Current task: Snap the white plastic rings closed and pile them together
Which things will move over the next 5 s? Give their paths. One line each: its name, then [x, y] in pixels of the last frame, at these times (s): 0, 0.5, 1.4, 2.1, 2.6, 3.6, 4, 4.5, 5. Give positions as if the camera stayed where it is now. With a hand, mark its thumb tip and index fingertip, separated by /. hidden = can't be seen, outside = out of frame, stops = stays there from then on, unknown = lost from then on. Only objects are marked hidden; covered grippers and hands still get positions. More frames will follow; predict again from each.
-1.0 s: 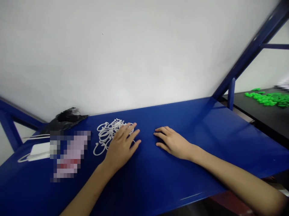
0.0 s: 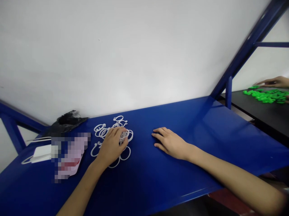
white plastic ring: hidden hidden [141, 141] [150, 153] [152, 156] [172, 122] stops
white plastic ring: hidden hidden hidden hidden hidden hidden [143, 143] [152, 154] [152, 160]
left hand: [126, 136]/[127, 131] [123, 134]/[121, 123] [141, 146]/[140, 133] [145, 145]/[145, 148] [144, 146]/[144, 153] [127, 136]/[127, 133] [142, 150]/[146, 151] [146, 150]/[147, 147] [144, 150]/[146, 157]
right hand: [154, 145]/[152, 136] [154, 145]/[151, 136] [150, 145]/[147, 136] [150, 148]/[151, 149] [152, 152]/[149, 153] [159, 131]/[157, 126] [150, 145]/[148, 141] [151, 148]/[149, 149] [149, 156]/[155, 159]

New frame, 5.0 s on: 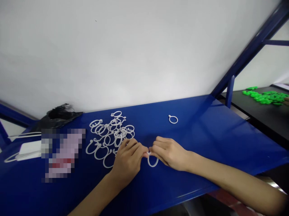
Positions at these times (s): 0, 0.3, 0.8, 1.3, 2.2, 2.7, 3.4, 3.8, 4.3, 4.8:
white plastic ring: [153, 160] [155, 147] [173, 117] [176, 118] stops
white plastic ring: [117, 113] [117, 113] [126, 113] [135, 112] [158, 149] [159, 152] [173, 114] stops
white plastic ring: hidden hidden hidden hidden hidden hidden hidden hidden [154, 134] [155, 146]
left hand: [145, 148]/[146, 156] [145, 144]/[143, 142] [126, 112]/[122, 114] [135, 117]/[135, 119] [152, 139]/[152, 142] [150, 141]/[152, 146] [140, 133]/[134, 128] [136, 132]/[132, 130] [151, 140]/[154, 140] [151, 139]/[151, 141]
right hand: [151, 154]/[155, 157] [153, 142]/[151, 141] [177, 114]/[175, 115] [172, 112]/[172, 109] [156, 144]/[153, 145] [159, 145]/[152, 145] [173, 112]/[172, 112] [170, 116]/[170, 116] [157, 134]/[156, 132] [156, 143]/[151, 143]

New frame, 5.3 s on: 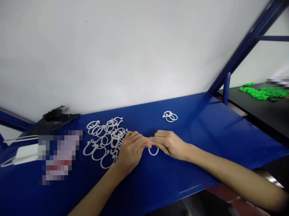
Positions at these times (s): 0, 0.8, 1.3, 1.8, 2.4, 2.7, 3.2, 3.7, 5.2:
white plastic ring: [154, 149] [163, 115] stops
white plastic ring: hidden hidden hidden hidden [140, 137] [140, 136] [142, 144] [145, 140] [152, 149]
left hand: [147, 140]/[149, 147] [132, 135]/[130, 131] [135, 134]/[135, 127] [134, 138]/[135, 126] [140, 141]/[142, 129] [140, 140]/[143, 128] [133, 135]/[140, 132] [138, 138]/[144, 131] [145, 141]/[146, 147]
right hand: [153, 144]/[147, 144] [166, 118]/[162, 120] [167, 119]/[161, 118] [146, 146]/[136, 138] [144, 144]/[143, 141] [146, 141]/[145, 140] [147, 151]/[146, 150] [149, 146]/[147, 144] [155, 144]/[146, 148]

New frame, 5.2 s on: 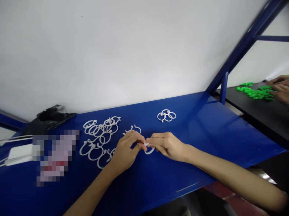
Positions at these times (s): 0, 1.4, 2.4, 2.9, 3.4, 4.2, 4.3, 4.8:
white plastic ring: [149, 149] [147, 137] [165, 121] stops
white plastic ring: hidden hidden hidden [146, 136] [148, 150] [171, 116] [172, 117] [173, 121]
left hand: [143, 140]/[144, 147] [144, 138]/[146, 136] [137, 138]/[140, 133] [146, 141]/[151, 137] [143, 137]/[144, 142] [143, 139]/[139, 136] [140, 138]/[139, 136] [142, 136]/[142, 138]
right hand: [152, 143]/[144, 147] [150, 140]/[147, 140] [168, 116]/[170, 117] [149, 134]/[148, 133] [148, 144]/[148, 146] [175, 113]/[174, 115] stops

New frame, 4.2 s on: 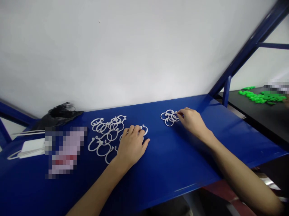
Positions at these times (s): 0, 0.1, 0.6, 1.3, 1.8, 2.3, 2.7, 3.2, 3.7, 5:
white plastic ring: hidden hidden [146, 131] [155, 135] [155, 145] [168, 117] [179, 115] [180, 116] stops
left hand: [148, 138]/[144, 135] [145, 137]/[144, 135] [147, 135]/[147, 136] [152, 136]/[152, 130] [150, 136]/[151, 143] [149, 136]/[145, 131] [143, 137]/[145, 135] [144, 135]/[147, 132] [148, 138]/[150, 137] [149, 135]/[146, 137]
right hand: [179, 114]/[178, 116] [180, 115]/[179, 117] [179, 116]/[179, 117] [156, 132]/[154, 132] [156, 141]/[154, 144] [172, 118]/[163, 117] [180, 112]/[177, 113] [180, 111]/[178, 111] [154, 141]/[149, 134] [157, 138]/[150, 135]

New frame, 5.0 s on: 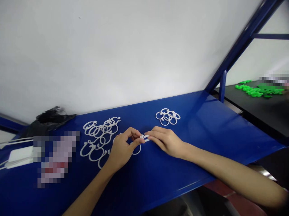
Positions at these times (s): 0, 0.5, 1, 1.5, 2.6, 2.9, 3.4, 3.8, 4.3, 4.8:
white plastic ring: [144, 138] [151, 151] [169, 112] [174, 110] stops
white plastic ring: [135, 148] [136, 147] [136, 147] [136, 146] [146, 141] [148, 148] [150, 129] [171, 114] [168, 113] [166, 111]
white plastic ring: hidden hidden hidden hidden hidden hidden hidden hidden [120, 137] [127, 140]
left hand: [143, 137]/[140, 139] [147, 141]/[146, 148] [141, 138]/[144, 133] [136, 140]/[141, 140] [145, 140]/[145, 135] [146, 140]/[145, 146] [142, 136]/[144, 131] [124, 141]/[132, 136] [119, 132]/[131, 127] [126, 133]/[126, 134]
right hand: [151, 139]/[144, 137] [153, 143]/[146, 146] [166, 110]/[164, 109] [173, 107]/[171, 107] [150, 140]/[146, 139] [150, 144]/[146, 145] [154, 131]/[149, 130] [169, 112]/[167, 113] [166, 112]/[164, 112] [155, 129]/[152, 128]

